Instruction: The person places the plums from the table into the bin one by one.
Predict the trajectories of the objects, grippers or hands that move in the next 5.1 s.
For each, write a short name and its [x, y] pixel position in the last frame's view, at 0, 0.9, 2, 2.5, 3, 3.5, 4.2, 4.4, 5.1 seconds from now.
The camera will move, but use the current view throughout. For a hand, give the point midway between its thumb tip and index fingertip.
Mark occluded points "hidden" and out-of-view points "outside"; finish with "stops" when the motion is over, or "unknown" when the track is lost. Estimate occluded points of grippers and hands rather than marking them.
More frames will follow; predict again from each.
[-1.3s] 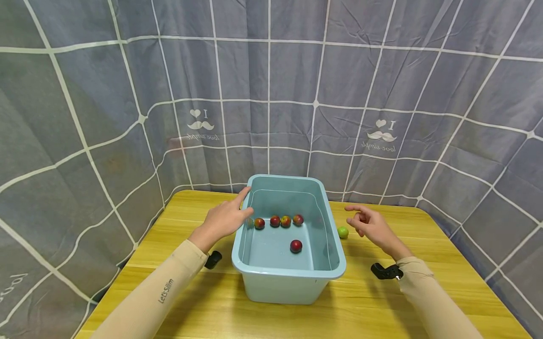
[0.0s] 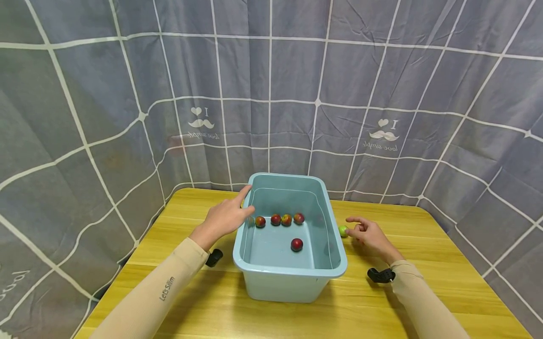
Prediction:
green plum: [343, 231] [343, 231] [343, 232] [344, 232] [344, 232] [343, 229] [345, 221] [345, 217] [345, 205]
right hand: [343, 227] [342, 233] [342, 233] [341, 234] [341, 234] [343, 231] [344, 222] [345, 219] [344, 206]

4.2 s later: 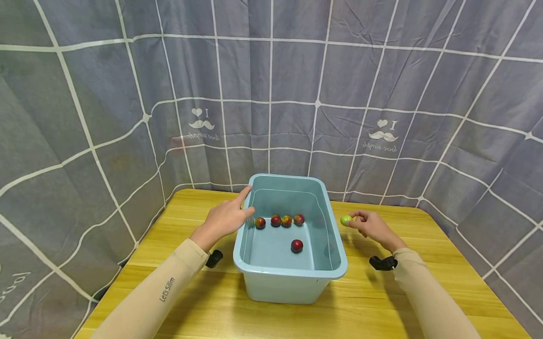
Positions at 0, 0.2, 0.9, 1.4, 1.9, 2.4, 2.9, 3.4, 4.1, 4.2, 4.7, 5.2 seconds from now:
green plum: [346, 220] [345, 216] [346, 205] [342, 199] [337, 193] [329, 187] [321, 186] [309, 185] [294, 189] [292, 190] [288, 195] [289, 202]
right hand: [345, 222] [345, 218] [344, 206] [341, 200] [335, 194] [328, 188] [319, 187] [307, 186] [292, 191] [291, 192] [285, 197] [286, 204]

